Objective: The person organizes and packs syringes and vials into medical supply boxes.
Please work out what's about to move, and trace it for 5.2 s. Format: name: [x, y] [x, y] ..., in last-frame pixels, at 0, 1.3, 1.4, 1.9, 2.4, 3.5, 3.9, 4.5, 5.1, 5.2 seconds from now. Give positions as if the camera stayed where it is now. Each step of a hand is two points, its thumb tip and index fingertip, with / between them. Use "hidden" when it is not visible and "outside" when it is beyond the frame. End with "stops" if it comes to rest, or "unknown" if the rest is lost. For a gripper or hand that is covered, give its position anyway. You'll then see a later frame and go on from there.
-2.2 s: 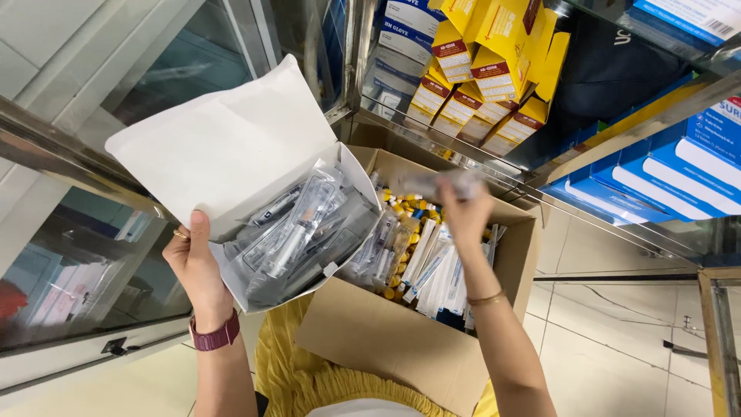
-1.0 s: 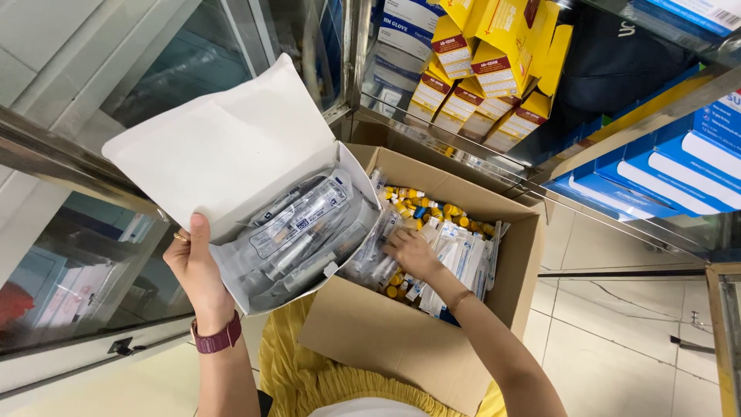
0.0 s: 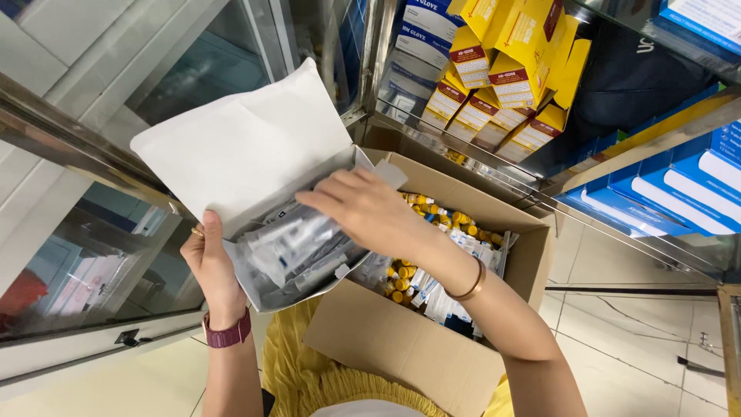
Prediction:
wrapped syringe: hidden [393, 236] [392, 235] [431, 181] [329, 195] hidden hidden hidden hidden hidden
wrapped syringe: hidden hidden hidden hidden hidden hidden hidden [418, 188] [310, 229] [308, 230]
left hand: [207, 214]/[215, 252] [204, 213]/[211, 254] [204, 213]/[216, 248] [201, 213]/[210, 253] [199, 216]/[208, 255] [222, 228]/[228, 218] [200, 227]/[201, 228] [207, 222]/[214, 224] [204, 229]/[203, 227] [205, 227]/[204, 228]
right hand: [339, 219]/[301, 194] [398, 257]/[388, 251] [398, 258]/[389, 251] [451, 192]/[451, 172] [390, 188]/[392, 164] [373, 194]/[373, 176] [418, 227]/[405, 205] [453, 199]/[447, 182] [409, 196]/[411, 178] [401, 218]/[400, 198]

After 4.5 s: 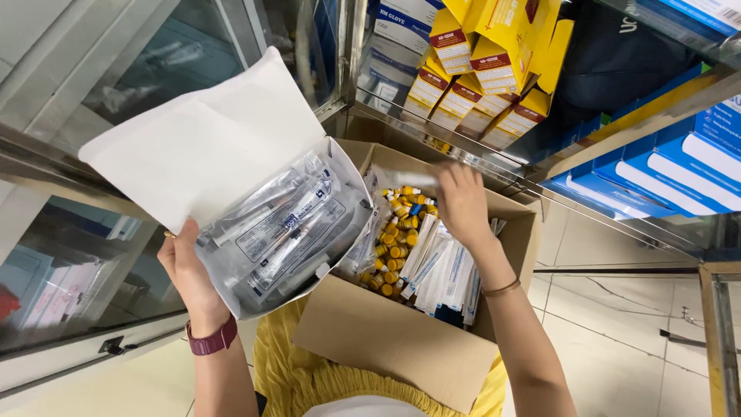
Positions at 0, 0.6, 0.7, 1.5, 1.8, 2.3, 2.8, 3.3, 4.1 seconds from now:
wrapped syringe: [405, 180] [297, 226] [295, 227] [295, 228] [293, 230] [296, 229] hidden hidden hidden
bunch of wrapped syringes: hidden hidden hidden [368, 246] [372, 243] [402, 159] [273, 217] [297, 242] [283, 238]
left hand: [187, 224]/[195, 225] [186, 231]/[186, 228] [187, 228]/[186, 230] [197, 224]/[203, 225] [194, 226]/[200, 223] [196, 223]/[201, 241] [156, 236]/[194, 203] [155, 233]/[193, 203] [151, 239]/[190, 205]
right hand: [441, 189]/[434, 172] [397, 188]/[397, 170] [391, 210]/[389, 190] [381, 241]/[366, 236] [403, 243]/[385, 237] [426, 182]/[427, 165] [302, 204]/[263, 197] [332, 221]/[302, 218] [262, 235]/[231, 211]

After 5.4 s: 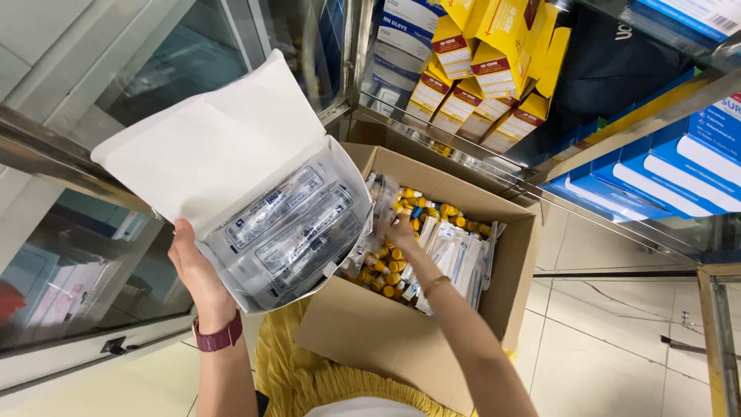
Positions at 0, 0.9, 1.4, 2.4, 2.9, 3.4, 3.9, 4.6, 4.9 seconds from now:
wrapped syringe: [382, 211] [380, 160] [277, 223] [285, 225] [284, 224] hidden hidden hidden hidden
wrapped syringe: hidden hidden hidden [372, 233] [357, 229] [322, 244] [335, 239] [275, 251] [295, 239]
left hand: [177, 223]/[209, 216] [175, 227]/[203, 214] [174, 232]/[214, 213] [170, 231]/[204, 210] [170, 230]/[209, 209] [171, 230]/[207, 205] [171, 232]/[207, 207] [171, 231]/[203, 203] [167, 231]/[200, 202]
right hand: [378, 223]/[400, 216] [417, 199]/[416, 191] [308, 219]/[281, 185] [363, 225]/[367, 226] [351, 261]/[362, 224] [279, 297]/[280, 239] [317, 261]/[323, 258] [267, 299]/[236, 230] [399, 132]/[396, 128]

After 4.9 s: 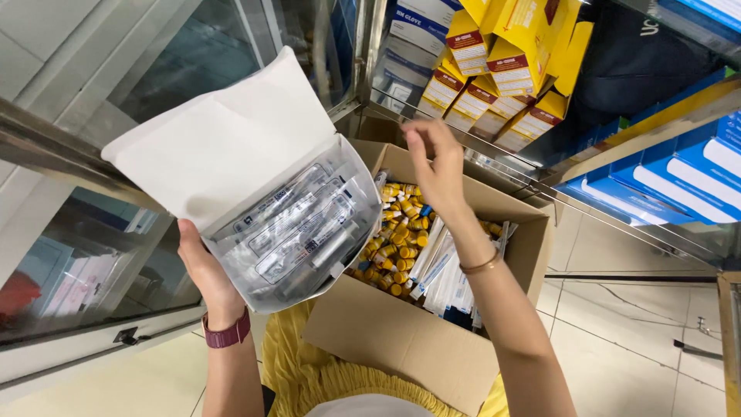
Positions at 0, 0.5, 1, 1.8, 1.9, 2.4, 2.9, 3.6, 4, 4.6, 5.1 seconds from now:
bunch of wrapped syringes: hidden [374, 218] [413, 209] [340, 158] [333, 158] [234, 208] [283, 250] [308, 250] [305, 251] [303, 252] hidden
wrapped syringe: hidden hidden hidden hidden hidden hidden hidden hidden [365, 233] [427, 163] [305, 235]
left hand: [180, 223]/[211, 196] [188, 218]/[219, 203] [187, 217]/[219, 202] [189, 222]/[201, 217] [191, 223]/[202, 218] [194, 221]/[221, 207] [187, 218]/[229, 200] [185, 221]/[219, 202] [181, 224]/[212, 211] [176, 222]/[207, 203] [191, 225]/[224, 203]
right hand: [411, 133]/[407, 128] [368, 212]/[362, 211] [412, 200]/[413, 197] [352, 178]/[359, 165] [339, 173]/[348, 155] [299, 232]/[293, 216] [317, 268]/[289, 232] [387, 175]/[380, 168] [359, 230]/[360, 222] [429, 191]/[423, 186] [311, 278]/[286, 237]

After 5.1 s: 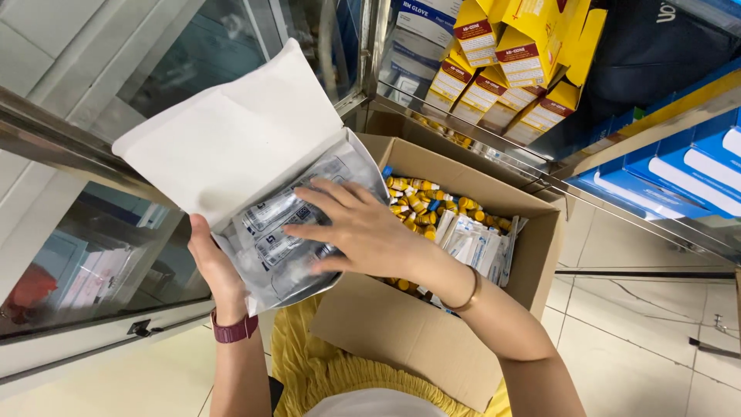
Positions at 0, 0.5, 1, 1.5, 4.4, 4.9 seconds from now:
white MPV syringe box: [266, 188] [278, 199] [308, 219] [295, 218] hidden hidden
left hand: [191, 217]/[223, 195] [178, 267]/[199, 201] [246, 265]/[241, 237] [302, 294]/[212, 238] outside outside
right hand: [311, 269]/[285, 228] [347, 212]/[336, 155] [424, 171]/[412, 132] [363, 264]/[360, 166] [511, 309]/[526, 294] [512, 309]/[523, 297]

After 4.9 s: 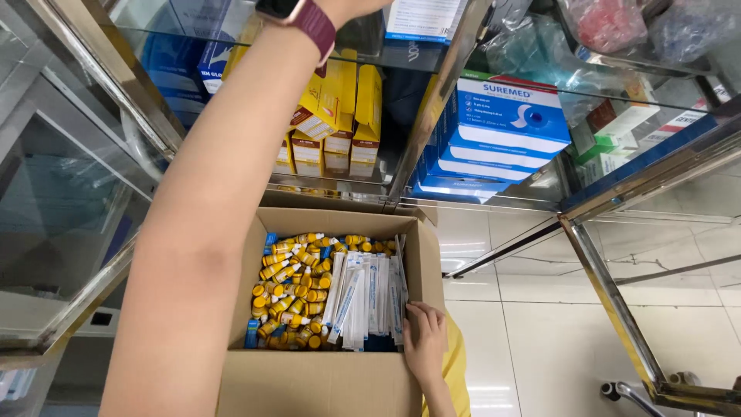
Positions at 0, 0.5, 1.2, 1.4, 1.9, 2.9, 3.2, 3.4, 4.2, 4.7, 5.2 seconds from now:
blue and white Tanaphar box: [424, 19] [420, 11] outside [399, 27] [371, 270] [483, 330] [452, 316] [451, 314] [441, 305] [444, 305] [453, 296]
right hand: [407, 321]/[410, 306] [407, 319]/[412, 302] [372, 303]/[383, 278] [388, 301]/[401, 275] [373, 339]/[446, 279] [530, 347]/[548, 347] [496, 332]/[518, 324] [466, 340]/[512, 314] [468, 349]/[487, 316] [450, 382]/[504, 309] [448, 371]/[502, 314]

